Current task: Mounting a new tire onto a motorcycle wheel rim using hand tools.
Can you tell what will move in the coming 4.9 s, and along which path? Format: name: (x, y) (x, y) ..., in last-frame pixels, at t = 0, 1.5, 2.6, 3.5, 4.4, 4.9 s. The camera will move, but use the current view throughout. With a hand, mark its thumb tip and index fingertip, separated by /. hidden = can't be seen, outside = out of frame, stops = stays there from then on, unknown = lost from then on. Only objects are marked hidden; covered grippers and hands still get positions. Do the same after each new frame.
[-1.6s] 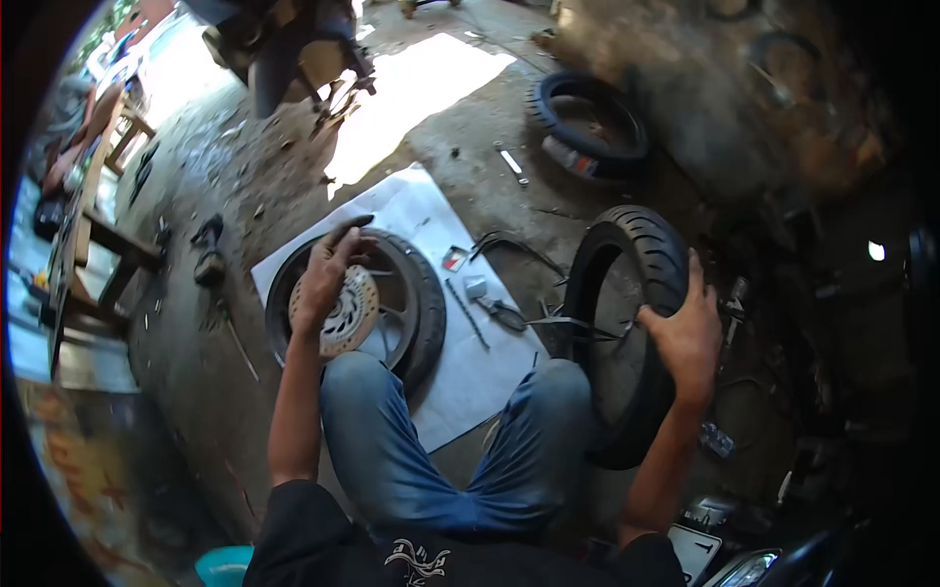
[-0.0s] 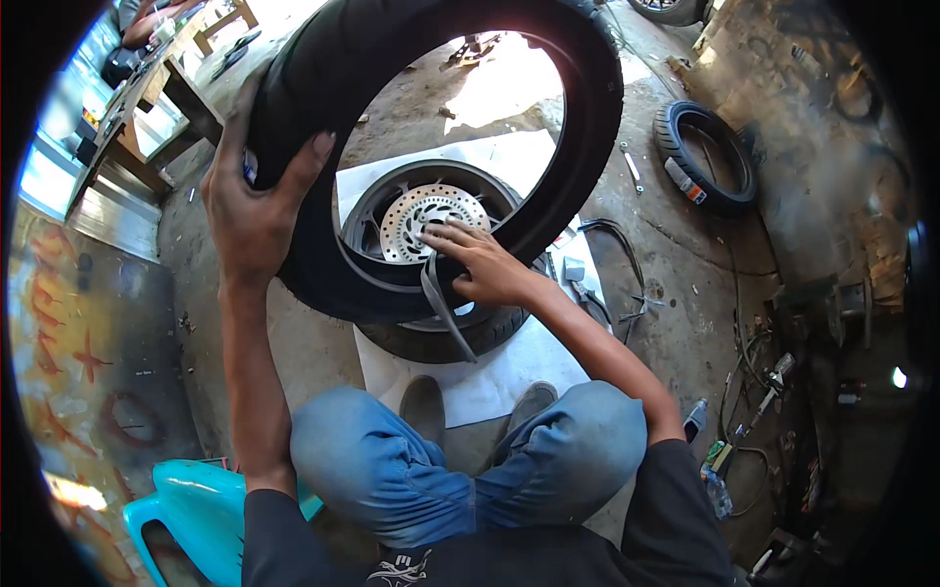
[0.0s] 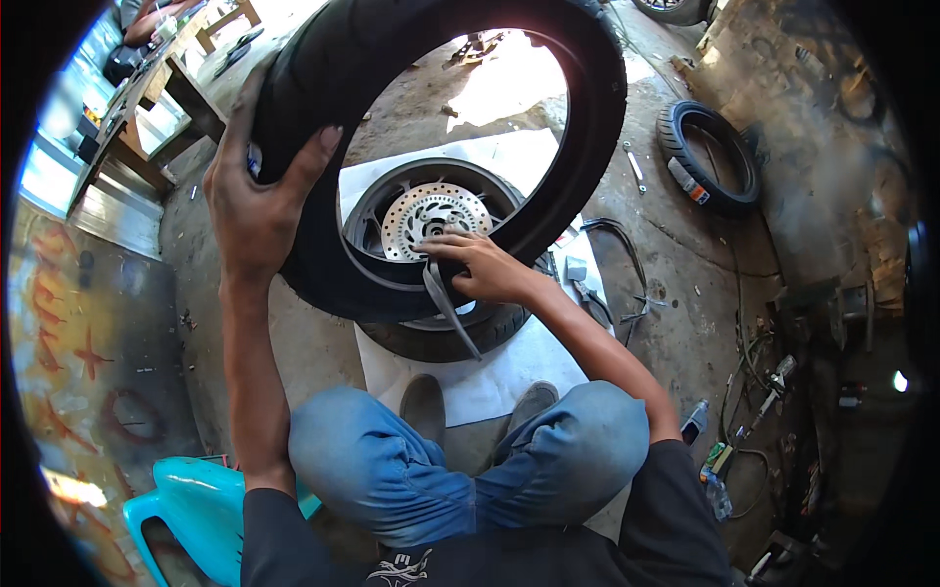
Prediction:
new black motorcycle tire: (441, 154) (504, 133) (479, 168) (528, 154) (619, 141) (577, 127)
grey cut-open oil bottle: hidden (684, 430) hidden hidden (612, 333) (614, 331)
left hand: (333, 133)/(270, 69) (410, 70)/(421, 35) (376, 104)/(364, 95) (495, 112)/(493, 57) (653, 115)/(673, 10) (607, 75)/outside
right hand: (465, 272)/(429, 248) (737, 440)/(744, 446) (616, 370)/(630, 365) (572, 433)/(586, 412) (579, 366)/(591, 353) (584, 371)/(596, 360)

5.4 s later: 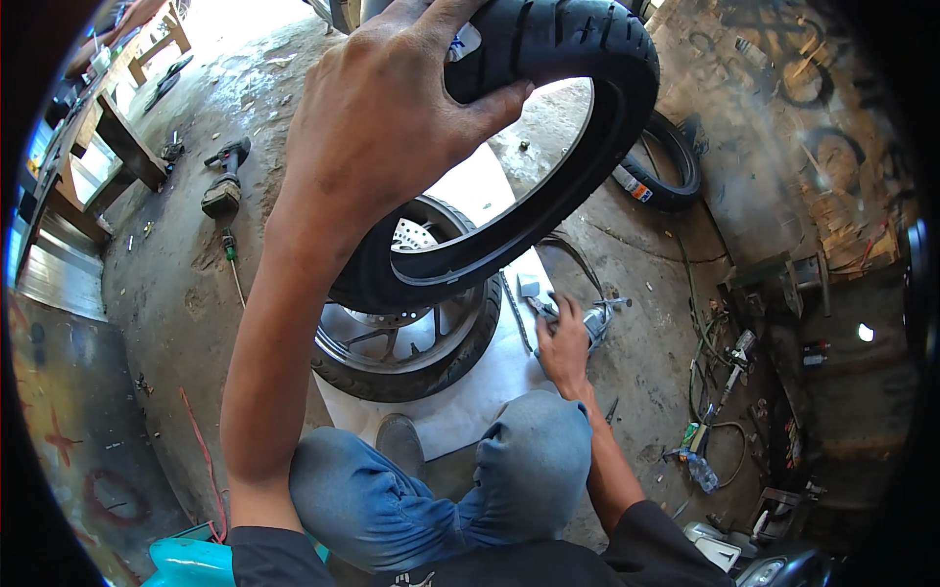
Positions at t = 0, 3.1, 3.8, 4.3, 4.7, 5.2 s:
new black motorcycle tire: (488, 158) (577, 153) (525, 160) (518, 163) (416, 145) (428, 188)
left hand: (528, 87)/outside (631, 80)/outside (667, 73)/outside (630, 68)/outside (190, 39)/outside (276, 326)/(168, 281)
right hand: (543, 324)/(556, 299) (437, 274)/(444, 222) (501, 253)/(503, 197) (511, 267)/(511, 224) (564, 351)/(573, 341) (541, 376)/(565, 354)

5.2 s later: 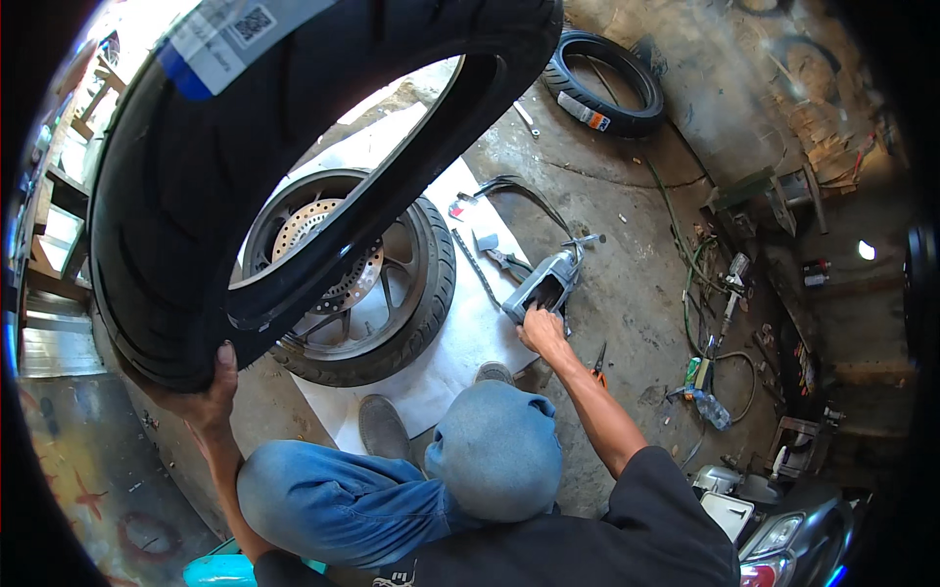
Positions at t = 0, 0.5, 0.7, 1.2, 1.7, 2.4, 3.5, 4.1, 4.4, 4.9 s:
new black motorcycle tire: (323, 169) (234, 184) (227, 168) (213, 159) (258, 141) (279, 125) (290, 111) (302, 94) (304, 97) (289, 115)
left hand: (210, 344)/(116, 332) (141, 230)/(80, 142) (189, 155)/(127, 46) (236, 91)/outside (286, 28)/outside outside outside outside outside (202, 45)/outside
right hand: (517, 330)/(539, 303) (529, 327)/(542, 314) (516, 286)/(527, 260) (348, 306)/(327, 258) (419, 239)/(396, 184) (476, 81)/(433, 56) (500, 101)/(446, 74) (384, 259)/(358, 200) (504, 46)/(434, 40) (375, 309)/(345, 261)

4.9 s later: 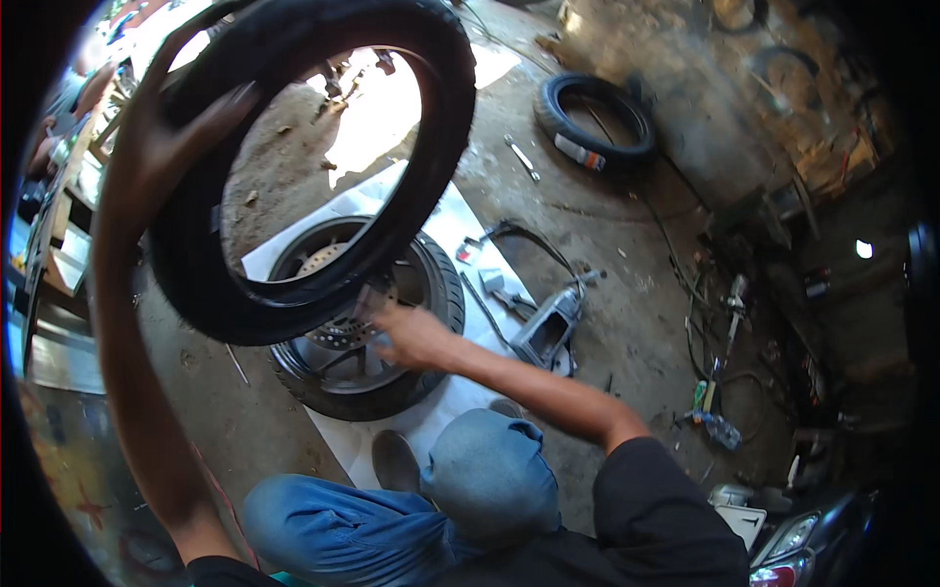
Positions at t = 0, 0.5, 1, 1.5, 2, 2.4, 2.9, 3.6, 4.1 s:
new black motorcycle tire: (316, 169) (309, 196) (224, 256) (233, 206) (289, 185) (301, 171) (296, 163) (317, 156) (298, 155)
left hand: (240, 99)/(232, 20) (217, 358)/(141, 350) (103, 306)/(53, 230) (244, 46)/(223, 22) (339, 42)/(295, 6) (363, 56)/(344, 5) (342, 25)/outside (377, 18)/outside (372, 23)/outside
right hand: (388, 349)/(360, 303) (527, 364)/(552, 338) (523, 373)/(539, 353) (529, 357)/(544, 345) (452, 218)/(441, 175) (399, 317)/(374, 263) (495, 118)/(440, 101) (489, 63)/(432, 57) (402, 314)/(384, 256)

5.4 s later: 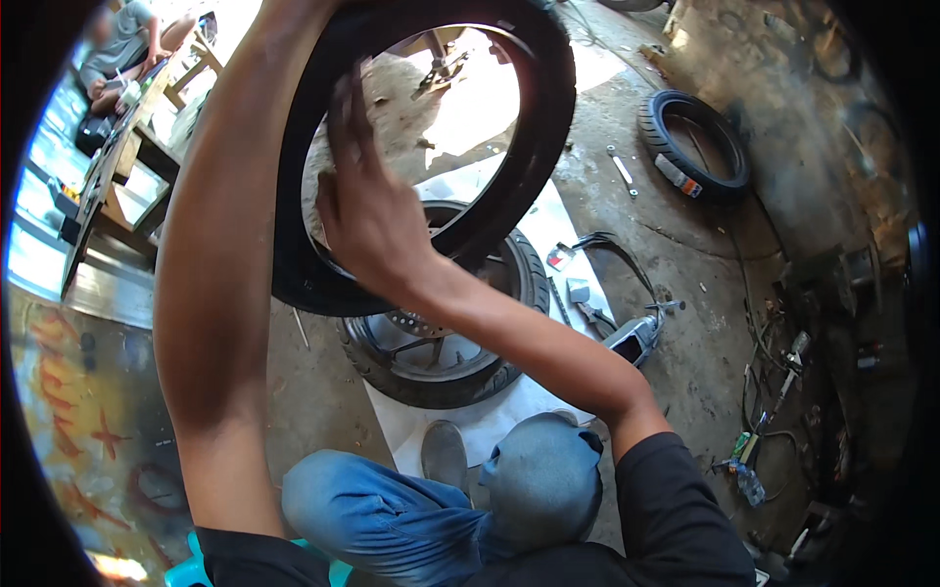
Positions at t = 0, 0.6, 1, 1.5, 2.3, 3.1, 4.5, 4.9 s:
new black motorcycle tire: (419, 154) (402, 157) (414, 145) (413, 149) (375, 174) (478, 131) (436, 142) (420, 145)
left hand: outside outside outside outside (624, 6)/outside outside outside outside
right hand: (316, 184)/(347, 79) (401, 322)/(388, 265) (460, 292)/(450, 246) (575, 79)/(519, 69) (572, 381)/(555, 373) (580, 387)/(601, 361) (497, 287)/(494, 236) (427, 331)/(416, 270)

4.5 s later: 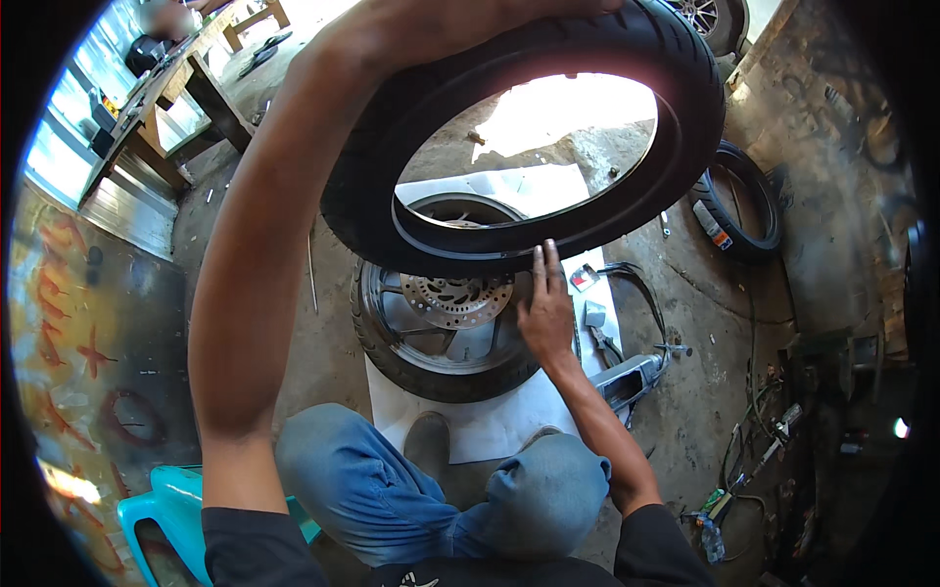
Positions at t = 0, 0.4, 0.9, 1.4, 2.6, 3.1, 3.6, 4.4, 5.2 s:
new black motorcycle tire: (523, 144) (509, 142) (502, 134) (511, 141) (511, 140) (490, 143) (462, 158) (390, 201) (457, 153)
right hand: (527, 296)/(538, 247) (451, 322)/(456, 260) (588, 271)/(582, 222) (373, 309)/(381, 232) (361, 244)/(400, 165) (489, 333)/(507, 285) (587, 417)/(619, 395) (585, 410)/(597, 405) (477, 311)/(493, 262)

